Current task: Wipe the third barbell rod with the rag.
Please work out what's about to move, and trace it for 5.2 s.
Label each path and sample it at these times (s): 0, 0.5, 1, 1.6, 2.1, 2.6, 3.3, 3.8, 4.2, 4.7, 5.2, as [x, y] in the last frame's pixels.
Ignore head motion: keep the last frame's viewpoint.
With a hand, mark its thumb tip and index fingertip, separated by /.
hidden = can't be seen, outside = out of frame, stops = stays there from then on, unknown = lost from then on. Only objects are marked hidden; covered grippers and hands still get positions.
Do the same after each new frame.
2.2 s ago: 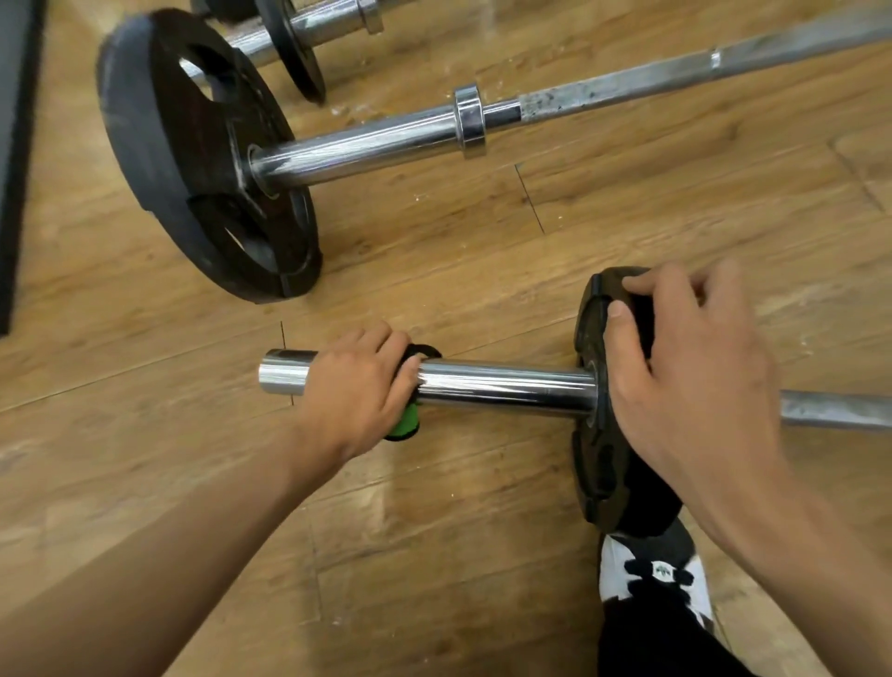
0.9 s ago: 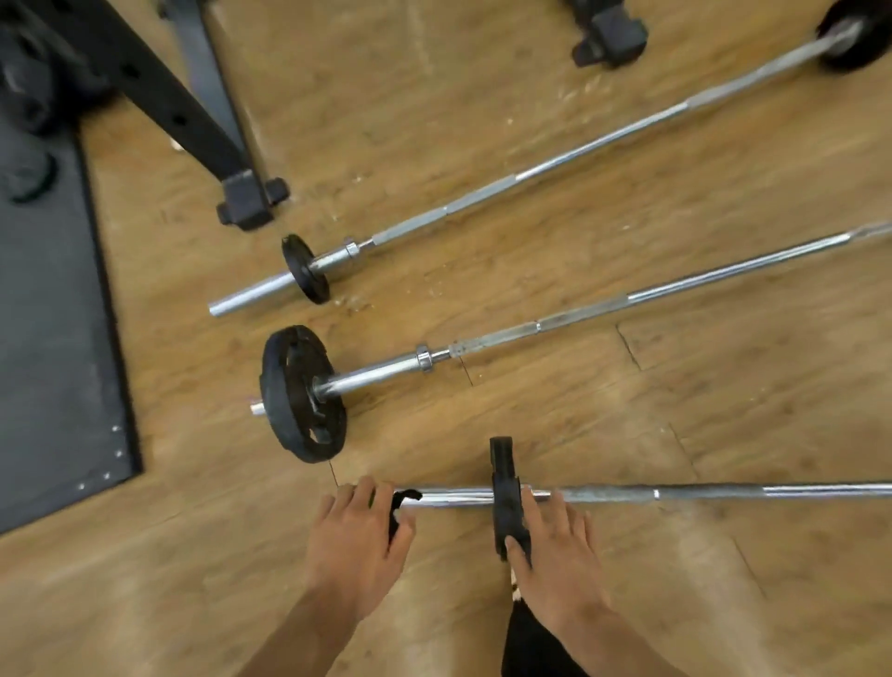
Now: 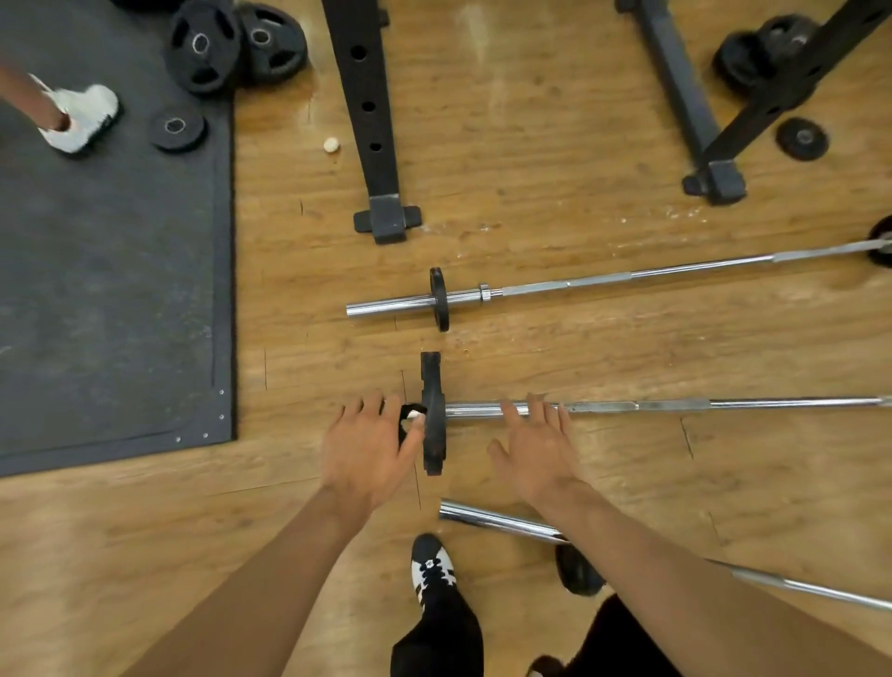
green and black rag: [404, 423] [359, 429] [350, 443] [378, 380] [361, 422] [362, 430] [406, 407] [413, 373] [409, 373] [417, 374] [422, 375]
left hand: [416, 413]/[393, 421] [366, 416]/[347, 425] [354, 433]/[337, 441] [382, 370]/[365, 386] [365, 410]/[353, 420] [366, 425]/[352, 434] [406, 413]/[402, 397] [414, 377]/[409, 372] [409, 377]/[403, 359] [415, 369]/[409, 365] [419, 369]/[414, 364]
right hand: [494, 431]/[509, 389] [481, 409]/[496, 380] [443, 423]/[457, 396] [444, 371]/[452, 357] [447, 431]/[463, 403] [424, 430]/[439, 397] [417, 397]/[428, 355] [415, 359]/[428, 330] stops

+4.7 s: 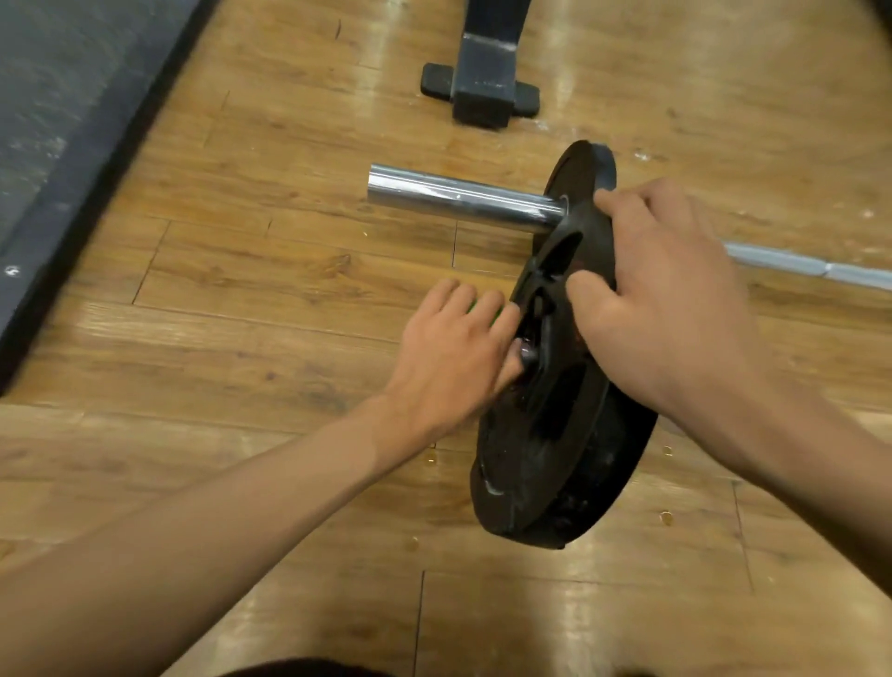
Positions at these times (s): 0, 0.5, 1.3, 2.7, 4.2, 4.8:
green and black rag: [507, 349] [521, 354] [517, 353] [504, 368] [491, 411] [496, 414]
left hand: [509, 333]/[490, 321] [524, 334]/[505, 323] [513, 333]/[498, 326] [509, 320]/[485, 324] [498, 425]/[478, 387] [507, 402]/[482, 379]
right hand: [585, 275]/[600, 206] [584, 272]/[599, 198] [589, 274]/[606, 195] [581, 254]/[616, 167] [537, 331]/[531, 259] [537, 289]/[539, 249]

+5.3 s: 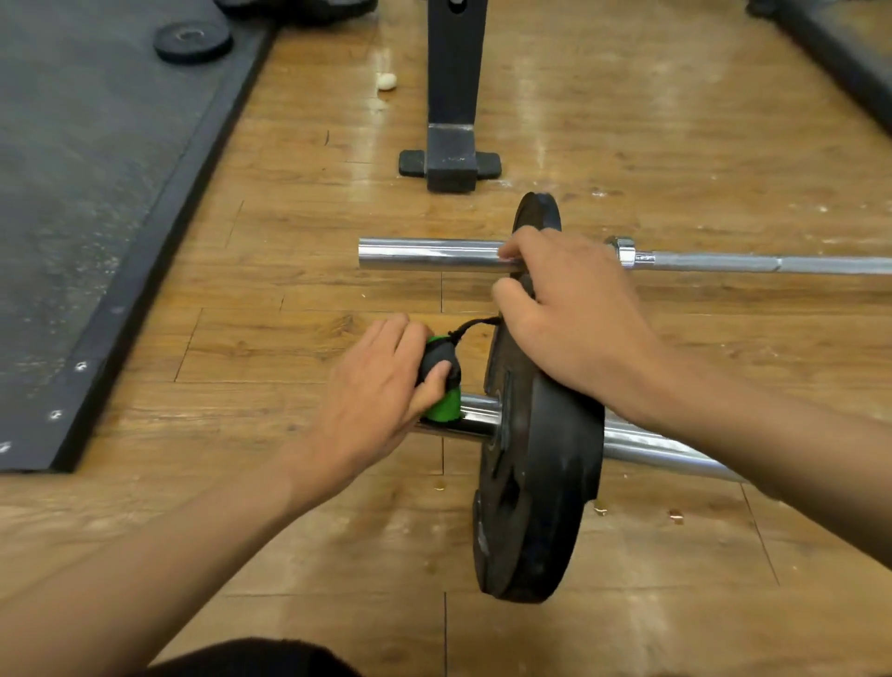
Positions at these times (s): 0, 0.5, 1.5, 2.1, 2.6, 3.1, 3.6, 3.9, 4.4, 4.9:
green and black rag: [438, 377] [710, 293] [665, 435] [613, 419] [588, 405] [585, 412] [595, 398] [608, 394] [620, 396] [677, 405]
left hand: [445, 354]/[422, 354] [750, 283]/[692, 261] [704, 457]/[673, 350] [638, 379]/[594, 269] [641, 353]/[598, 255] [647, 365]/[598, 263] [648, 355]/[600, 258] [644, 347]/[598, 261] [650, 356]/[600, 264] [655, 344]/[602, 273]
right hand: [499, 274]/[498, 254] [722, 312]/[709, 285] [670, 413]/[636, 375] [623, 407]/[616, 394] [585, 406]/[578, 378] [564, 415]/[559, 377] [569, 411]/[567, 364] [580, 374]/[559, 369] [613, 382]/[613, 366] [665, 398]/[667, 382]

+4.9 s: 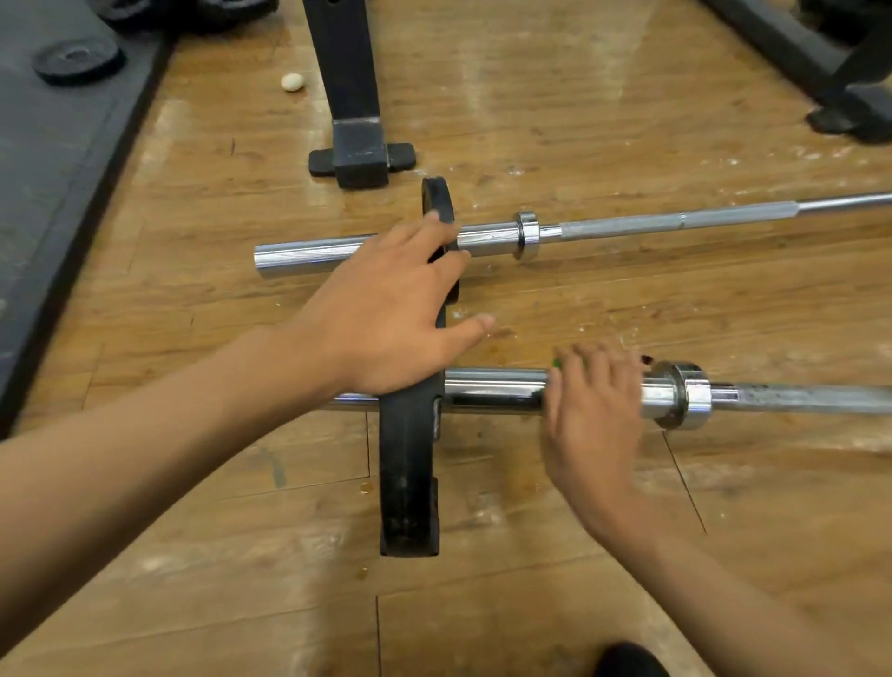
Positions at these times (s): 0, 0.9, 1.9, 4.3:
green and black rag: [574, 373] [585, 351] [573, 396] [559, 463]
left hand: [495, 315]/[467, 249] [484, 317]/[469, 245] [453, 375]/[472, 306] [457, 553]/[445, 484]
right hand: [559, 367]/[566, 351] [578, 352]/[583, 312] [568, 387]/[565, 363] [547, 478]/[543, 435]

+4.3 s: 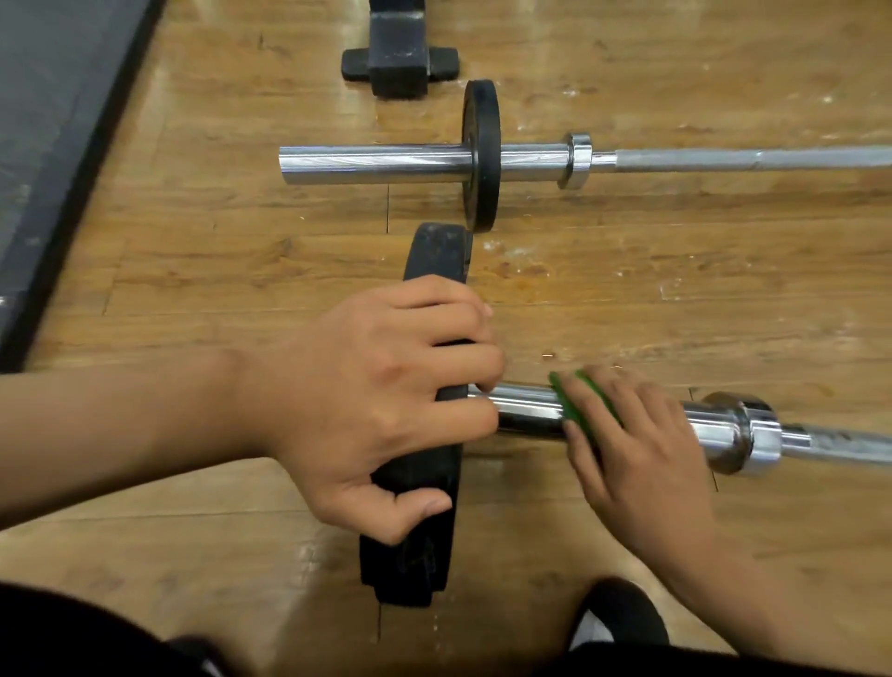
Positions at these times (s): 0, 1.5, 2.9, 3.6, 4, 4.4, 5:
green and black rag: [581, 401] [572, 320] [608, 309] outside [855, 316] [736, 341] [710, 303]
left hand: [473, 465]/[465, 401] [492, 355]/[514, 272] [551, 235]/[551, 114] [585, 251]/[540, 178] [639, 278]/[581, 257] [671, 301]/[596, 289] [648, 289]/[581, 285]
right hand: [567, 414]/[568, 372] [552, 345]/[556, 291] [582, 300]/[617, 297] outside [825, 293]/[860, 319] [724, 327]/[735, 309] [714, 269]/[698, 271]

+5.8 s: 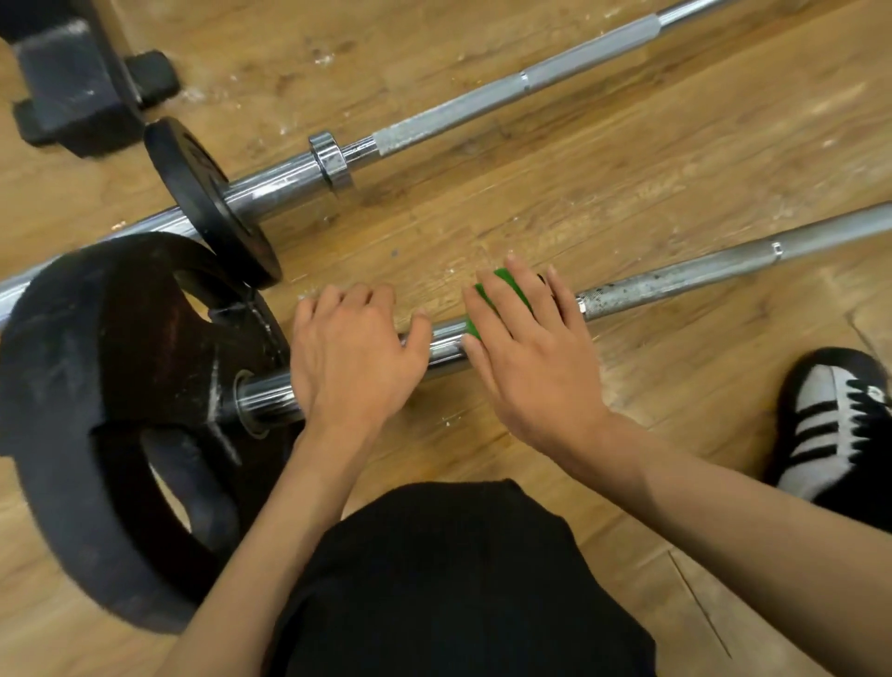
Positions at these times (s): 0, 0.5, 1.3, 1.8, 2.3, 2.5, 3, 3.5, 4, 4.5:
green and black rag: [499, 300] [509, 304] [512, 333] [517, 350] [519, 355] [515, 344] [516, 316] [516, 324] [527, 321] [520, 360]
left hand: [416, 306]/[385, 317] [431, 321]/[392, 330] [448, 344]/[401, 357] [450, 378]/[403, 390] [452, 369]/[403, 381] [446, 365]/[401, 377] [455, 338]/[409, 344] [451, 322]/[403, 330] [465, 339]/[415, 347] [478, 386]/[429, 375]
right hand: [472, 322]/[481, 285] [493, 282]/[499, 299] [502, 315]/[505, 333] [505, 339]/[513, 357] [513, 345]/[509, 345] [506, 331]/[506, 340] [499, 301]/[508, 329] [506, 323]/[504, 302] [507, 320]/[504, 316] [505, 347]/[508, 357]

